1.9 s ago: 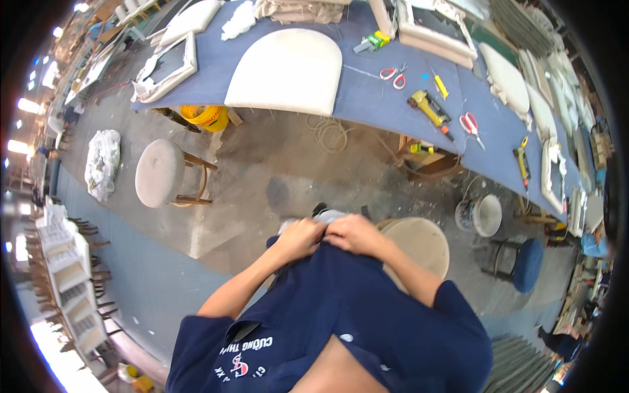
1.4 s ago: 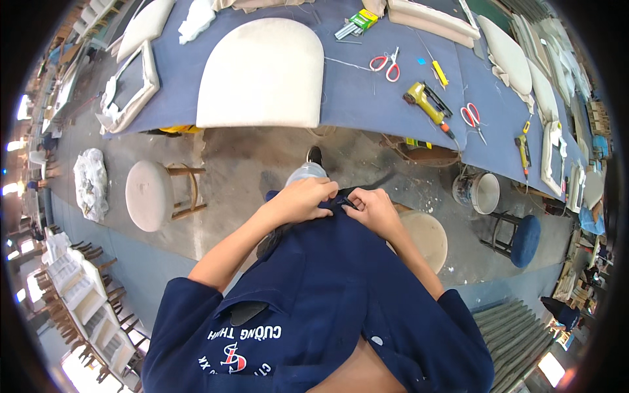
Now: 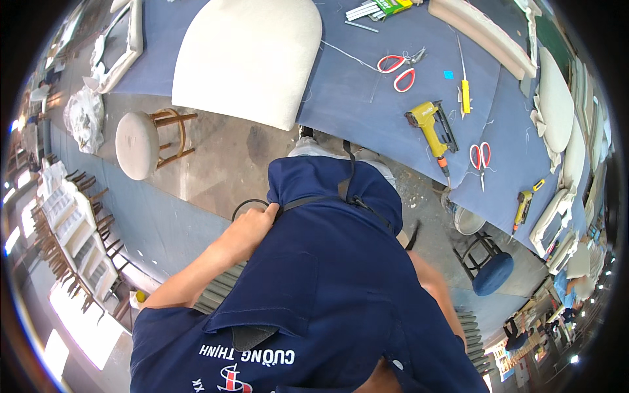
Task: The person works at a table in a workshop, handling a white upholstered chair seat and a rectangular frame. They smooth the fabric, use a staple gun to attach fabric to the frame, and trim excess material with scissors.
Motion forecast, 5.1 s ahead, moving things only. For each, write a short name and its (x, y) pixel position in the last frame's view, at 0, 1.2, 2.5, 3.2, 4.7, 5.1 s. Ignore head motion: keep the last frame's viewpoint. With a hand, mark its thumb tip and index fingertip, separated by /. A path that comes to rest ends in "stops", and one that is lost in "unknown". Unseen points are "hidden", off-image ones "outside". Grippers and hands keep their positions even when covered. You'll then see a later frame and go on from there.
left hand: (265, 232)/(272, 211) (258, 207)/(254, 207) (380, 188)/(386, 171) (386, 182)/(391, 162) (223, 156)/(225, 160) (225, 130)/(233, 130)
right hand: (389, 268)/(387, 254) (390, 269)/(377, 249) (392, 183)/(394, 173) (415, 146)/(415, 146) (158, 380)/(142, 383) (114, 350)/(103, 351)

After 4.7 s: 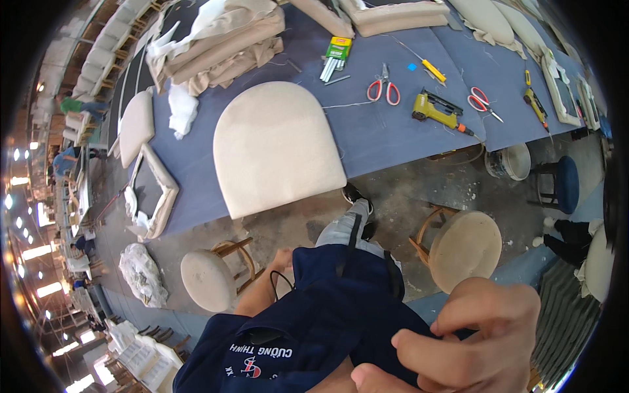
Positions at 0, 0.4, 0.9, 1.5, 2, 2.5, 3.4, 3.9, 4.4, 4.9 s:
white upholstered chair seat: (277, 147) (277, 147) (277, 147) (231, 146) (228, 95) (235, 101) (229, 94) (225, 85) (234, 70) (262, 58)
black smartphone: hidden hidden hidden hidden hidden hidden hidden hidden (175, 95) (303, 50)
left hand: (300, 243)/(304, 246) (291, 220)/(296, 217) (241, 221)/(247, 219) (156, 197)/(165, 201) (131, 126)/(139, 117) (288, 236)/(294, 237) (315, 231)/(315, 231) (273, 230)/(275, 218) (161, 88)/(171, 80) (287, 62)/(286, 57)
right hand: outside outside (341, 171)/(343, 158) (340, 114)/(341, 105) (297, 8)/(290, 16) (314, 28)/(306, 32) (311, 33)/(306, 38) (302, 30)/(301, 34) (302, 57)/(303, 47) (325, 82)/(322, 65)

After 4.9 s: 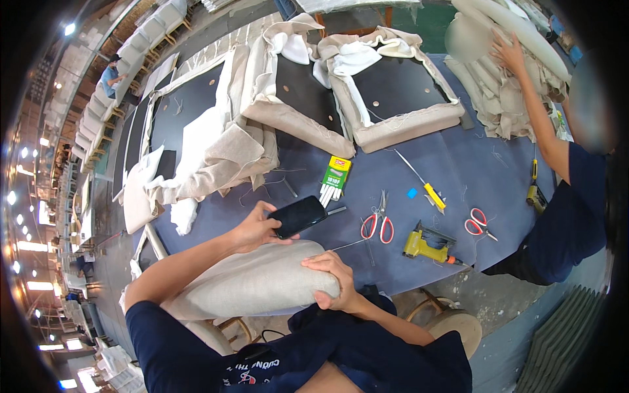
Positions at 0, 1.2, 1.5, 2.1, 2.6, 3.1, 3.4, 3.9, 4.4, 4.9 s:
white upholstered chair seat: (251, 282) (252, 281) (244, 283) (237, 268) (237, 250) (218, 270) (207, 273) (221, 286) (201, 298) (215, 297)
black smartphone: (297, 216) (303, 148) stops
left hand: (281, 223)/(281, 210) (288, 247)/(290, 245) (249, 308)/(228, 278) (212, 276)/(190, 255) (207, 245)/(194, 225) (196, 277)/(181, 253) (186, 278)/(173, 257) (236, 304)/(203, 270) (238, 323)/(201, 286) (165, 296)/(175, 274)
right hand: (311, 294)/(311, 265) (327, 266)/(319, 242) (323, 255)/(312, 235) (274, 262)/(279, 217) (272, 241)/(286, 202) (219, 267)/(225, 235) (200, 270)/(203, 239) (249, 276)/(253, 232) (222, 301)/(215, 281) (232, 333)/(207, 286)

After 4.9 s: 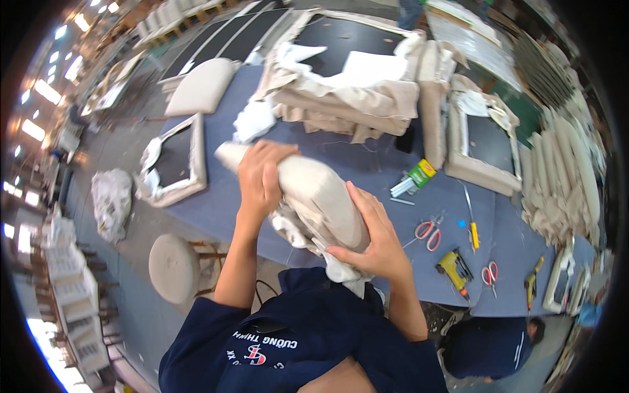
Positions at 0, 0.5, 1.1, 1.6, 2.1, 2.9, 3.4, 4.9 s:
white upholstered chair seat: (310, 204) (270, 218) (275, 235) (303, 228) (284, 218) (259, 213) (275, 216) (276, 206)
left hand: (281, 162)/(295, 150) (209, 151)/(245, 140) (204, 180)/(255, 159) (254, 163)/(300, 148) (206, 150)/(223, 134) (201, 123)/(220, 114) (230, 110)/(247, 100) (208, 116)/(228, 109)
right hand: (328, 250)/(349, 181) (274, 249)/(285, 185) (282, 258)/(293, 195) (309, 257)/(333, 196) (354, 238)/(366, 211) (442, 276)/(449, 269) (393, 280)/(395, 279) (409, 357)/(409, 356)

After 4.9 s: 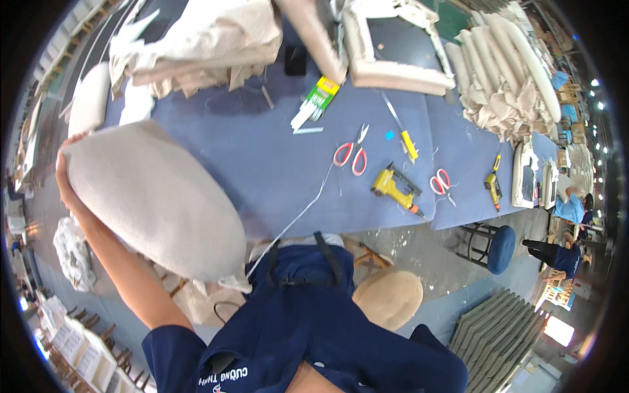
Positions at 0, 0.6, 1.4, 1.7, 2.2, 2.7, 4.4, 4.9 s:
white upholstered chair seat: (155, 201) (175, 196) (247, 174) (253, 187) (242, 198) (241, 196) (272, 194) (263, 200)
left hand: (59, 160)/(76, 137) (95, 126)/(110, 115) (161, 82)/(186, 75) (164, 75)/(228, 68) (164, 89)/(244, 73) (166, 88)/(242, 72) (281, 140)/(282, 50) (294, 169)/(295, 65)
right hand: (380, 291)/(380, 289) (333, 212)/(337, 197) (241, 248)/(251, 196) (289, 199)/(299, 148) (216, 71)/(229, 24) (212, 103)/(237, 54) (374, 148)/(372, 135) (384, 198)/(393, 174)

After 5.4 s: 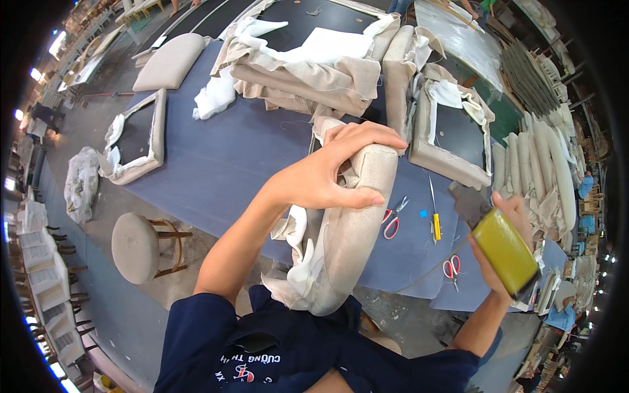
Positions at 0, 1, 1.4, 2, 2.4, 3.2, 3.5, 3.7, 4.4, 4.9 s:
white upholstered chair seat: (339, 226) (330, 229) (330, 227) (340, 227) (293, 242) (247, 231) (281, 212) (299, 217) (319, 252) (316, 252)
yellow pneumatic staple gun: (499, 246) (416, 238) (404, 231) (484, 240) (431, 245) (414, 262) (414, 262) (414, 262) (414, 262) hidden
left hand: (377, 206)/(401, 150) (367, 206)/(405, 154) (364, 202)/(403, 153) (382, 209)/(406, 159) (283, 183)/(312, 140) (210, 248)/(187, 204) (220, 256)/(192, 219) (222, 275)/(196, 228) (220, 287)/(218, 239) (210, 261)/(203, 224)
right hand: (472, 230)/(486, 194) (428, 248)/(407, 181) (421, 245)/(399, 175) (462, 255)/(471, 211) (424, 252)/(433, 229) (387, 200)/(381, 182) (373, 200)/(359, 183) (389, 198)/(378, 183) (383, 256)/(388, 239) (377, 264)/(383, 247)

